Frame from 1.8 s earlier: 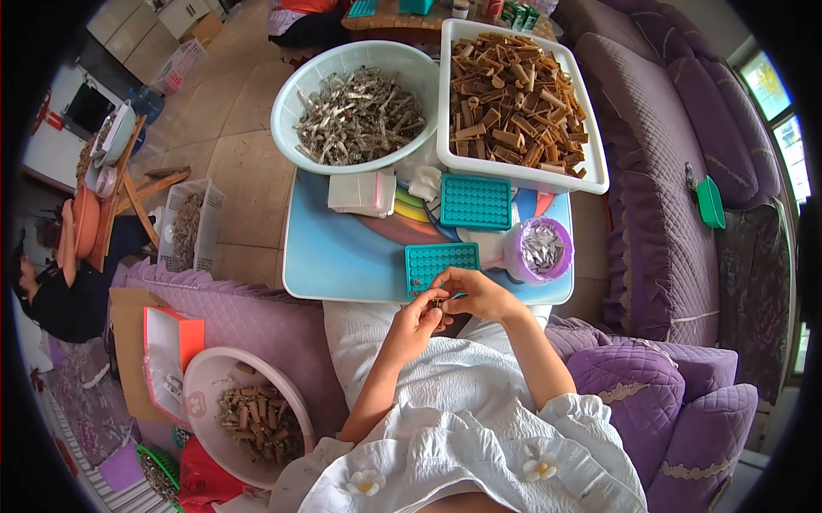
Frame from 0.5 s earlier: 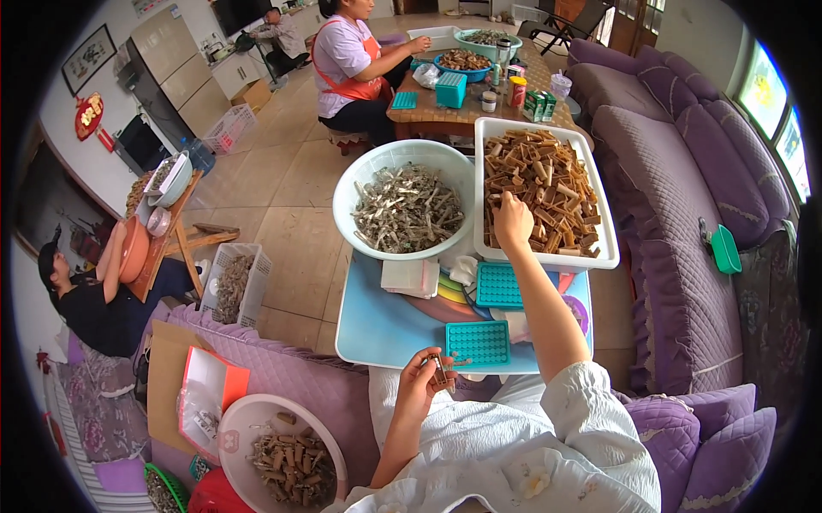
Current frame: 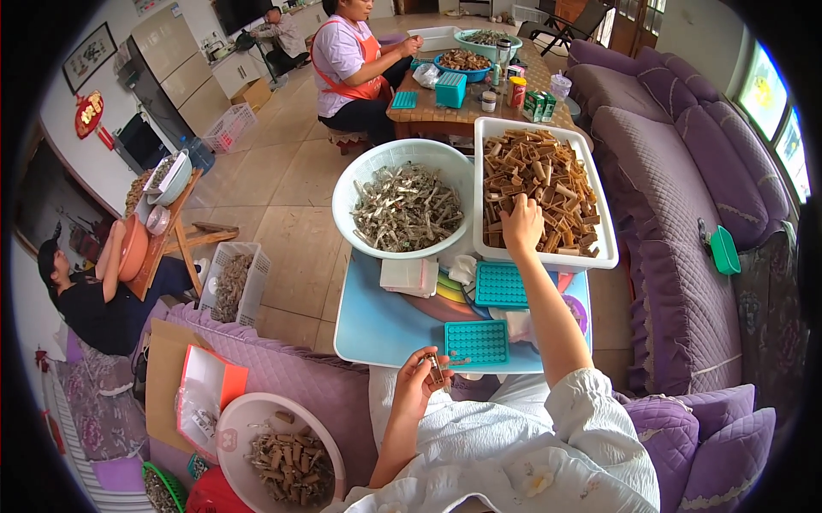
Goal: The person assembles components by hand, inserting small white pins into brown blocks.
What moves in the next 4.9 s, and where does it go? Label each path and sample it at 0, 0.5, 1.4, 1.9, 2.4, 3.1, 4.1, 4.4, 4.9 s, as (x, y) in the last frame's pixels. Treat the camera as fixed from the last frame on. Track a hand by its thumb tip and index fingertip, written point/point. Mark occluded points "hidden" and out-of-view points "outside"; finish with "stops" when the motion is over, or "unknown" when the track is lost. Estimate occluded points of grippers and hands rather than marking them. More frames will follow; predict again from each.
brown half-shell block with metal insert: (434, 371) (425, 362) (440, 308) (468, 325) (468, 334) (452, 341) (379, 334) (399, 339) (410, 343)
brown half-shell cover: hidden hidden (476, 289) (477, 324) (470, 328) (454, 335) (382, 333) (401, 337) (413, 342)
left hand: (425, 361)/(433, 350) (415, 360)/(419, 343) (430, 311)/(426, 289) (469, 332)/(461, 312) (478, 337)/(470, 313) (436, 338)/(463, 328) (372, 340)/(387, 325) (380, 344)/(404, 330) (394, 342)/(419, 336)
right hand: (505, 214)/(517, 204) (514, 208)/(518, 209) (489, 307)/(480, 272) (483, 340)/(485, 318) (470, 346)/(476, 326) (450, 359)/(468, 354) (563, 327)/(563, 325) (563, 330)/(564, 321) (578, 315)/(577, 312)

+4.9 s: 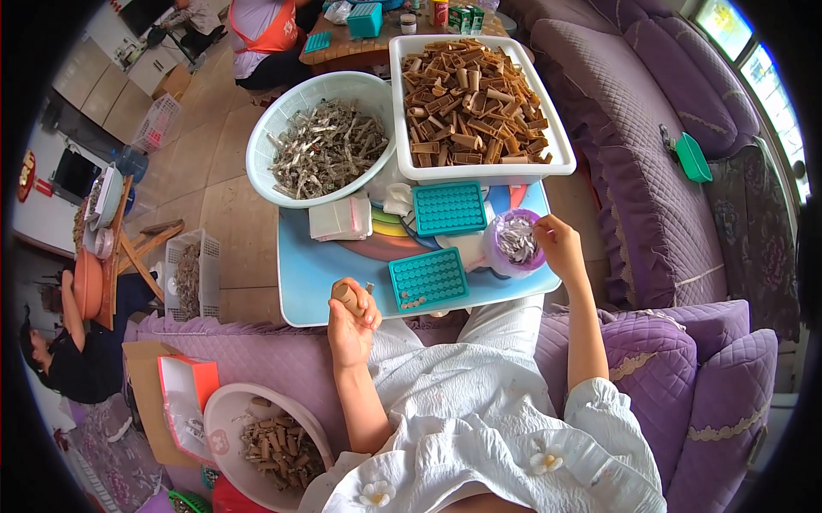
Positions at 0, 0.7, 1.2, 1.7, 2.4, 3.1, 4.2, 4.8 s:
brown half-shell block with metal insert: (345, 298) (357, 294) (412, 303) (424, 318) (419, 321) hidden hidden hidden
brown half-shell cover: (348, 295) (359, 291) (414, 302) (427, 316) (420, 319) hidden hidden hidden
brown half-shell block: hidden hidden hidden hidden hidden hidden (637, 248) (607, 251)
left hand: (326, 300)/(355, 287) (341, 290)/(356, 275) (390, 299)/(415, 283) (406, 305)/(431, 293) (408, 309)/(426, 297) (264, 438)/(252, 433) (260, 105)/(256, 102) (281, 107)/(281, 102)
right hand: (539, 231)/(538, 228) (539, 220)/(535, 216) (437, 281)/(437, 276) (438, 303)/(436, 301) (428, 310)/(425, 304) (454, 107)/(446, 99) (621, 250)/(623, 256) (592, 256)/(593, 261)

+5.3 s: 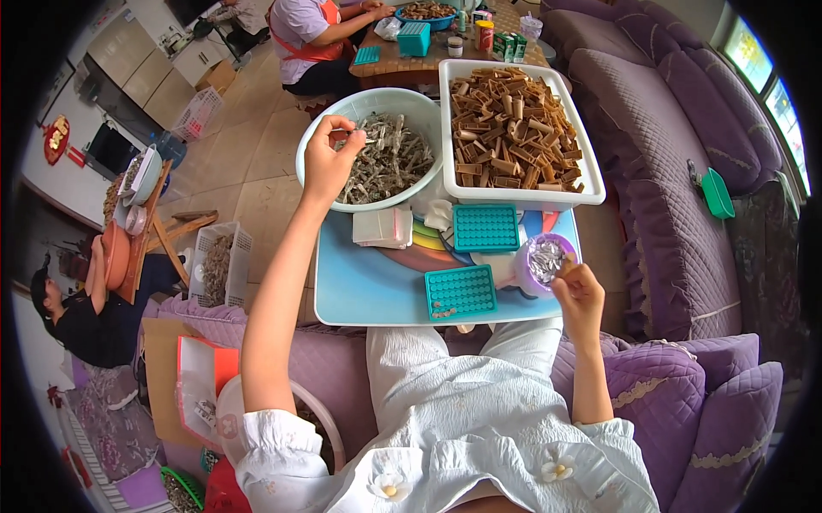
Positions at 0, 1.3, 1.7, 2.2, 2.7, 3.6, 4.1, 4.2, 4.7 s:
brown half-shell block: (565, 268) (519, 281) (523, 293) (531, 306) (522, 340) (528, 307) (512, 306) (500, 311) (489, 306)
metal strip with small circuit board: (358, 136) (477, 303) (475, 321) (476, 312) (459, 322) (471, 322) (460, 326) (455, 330) (442, 338)
small wired LED circuit board: hidden hidden (440, 306) (481, 266) (422, 312) (491, 366) (427, 365) (420, 358) hidden
left hand: (361, 133)/(352, 130) (466, 309)/(464, 293) (420, 291)/(427, 288) (460, 338)/(454, 314) (429, 323)/(423, 315) (480, 369)/(477, 362) (463, 382)/(446, 351) (464, 369)/(440, 332) (446, 344)/(452, 312)
right hand: (555, 281)/(562, 283) (497, 275)/(499, 291) (492, 292)/(497, 302) (499, 303)/(497, 300) (491, 326)/(493, 319) (495, 301)/(506, 313) (482, 302)/(500, 323) (472, 306)/(493, 325) (467, 306)/(475, 332)

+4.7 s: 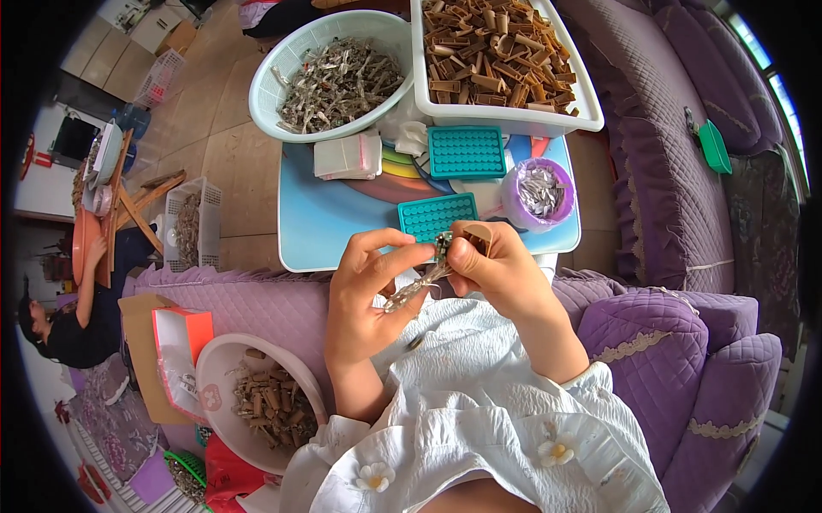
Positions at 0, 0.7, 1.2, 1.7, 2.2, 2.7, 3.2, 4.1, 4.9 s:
brown half-shell block: (475, 240) (458, 221) (485, 150) (510, 154) (493, 198) (488, 245) (494, 210) (455, 280) (451, 280)
metal strip with small circuit board: (417, 283) (439, 264) (442, 210) (463, 165) (431, 196) (420, 267) (455, 232) (418, 295) (417, 297)
small wired LED circuit board: hidden hidden (413, 282) (378, 247) (343, 212) stops
left hand: (423, 290)/(427, 249) (411, 299)/(452, 291) (421, 308)/(446, 293) (359, 186)/(358, 175) (389, 221)/(410, 213) (385, 226)/(407, 221) (404, 260)/(416, 268) (367, 236)/(383, 226) (378, 257)/(368, 247)
right hand: (447, 241)/(459, 274) (428, 239)/(444, 252) (449, 161)/(456, 184) (496, 141)/(481, 155) (469, 193)/(452, 192) (448, 262)/(445, 254) (468, 222)/(461, 230) (445, 280)/(441, 273) (437, 291)/(435, 288)

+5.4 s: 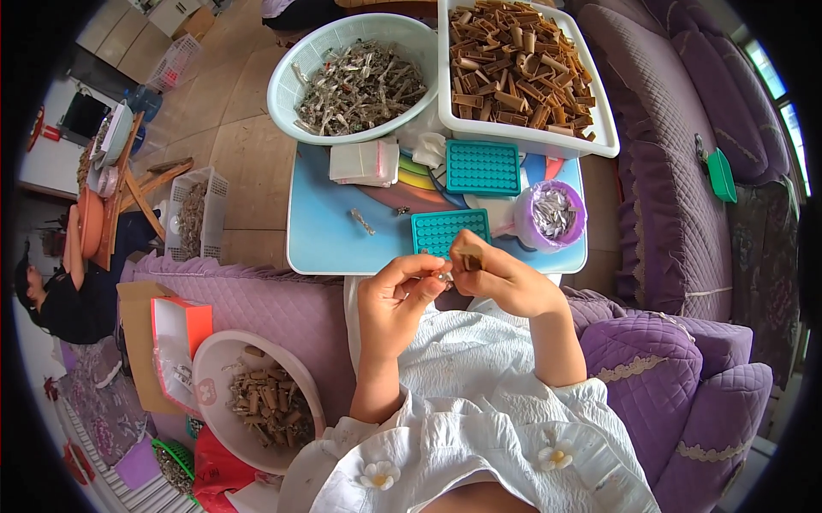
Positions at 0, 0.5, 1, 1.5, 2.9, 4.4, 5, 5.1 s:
brown half-shell block: (471, 262) (436, 259) (433, 287) (435, 305) (389, 252) (350, 257) (390, 267) (393, 268)
metal strip with small circuit board: (446, 274) (430, 261) (426, 338) (418, 347) (393, 253) (350, 256) (390, 265) (393, 267)
left hand: (442, 282)/(436, 263) (431, 266)/(408, 252) (442, 310)/(443, 250) (439, 321)/(450, 281) (384, 252)/(384, 234) (352, 256)/(349, 239) (387, 263)/(388, 246) (389, 263)/(391, 246)
right hand: (464, 278)/(459, 269) (437, 285)/(434, 271) (436, 320)/(423, 307) (441, 346)/(435, 331) (427, 262)/(425, 271) (462, 213)/(458, 206) (431, 250)/(431, 246) (430, 250)/(431, 246)

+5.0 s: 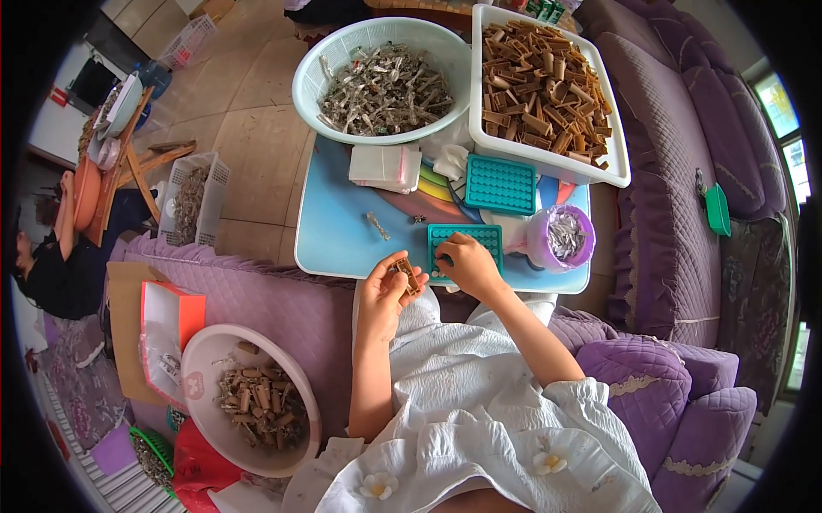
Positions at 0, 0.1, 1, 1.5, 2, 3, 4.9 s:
brown half-shell block: (405, 274) (407, 276) (406, 274) (413, 276) (424, 275) stops
metal strip with small circuit board: (405, 273) (407, 275) (404, 268) (411, 270) (424, 271) (423, 268) hidden
left hand: (403, 270)/(404, 254) (405, 271)/(406, 253) (406, 267)/(410, 255) (412, 271)/(417, 258) (426, 274)/(430, 263) (424, 272)/(432, 261) unknown
right hand: (442, 261)/(442, 257) (441, 261)/(442, 257) (456, 266)/(453, 254) (462, 268)/(463, 262) (439, 272)/(439, 263) (438, 272)/(438, 266) (454, 289)/(434, 263)

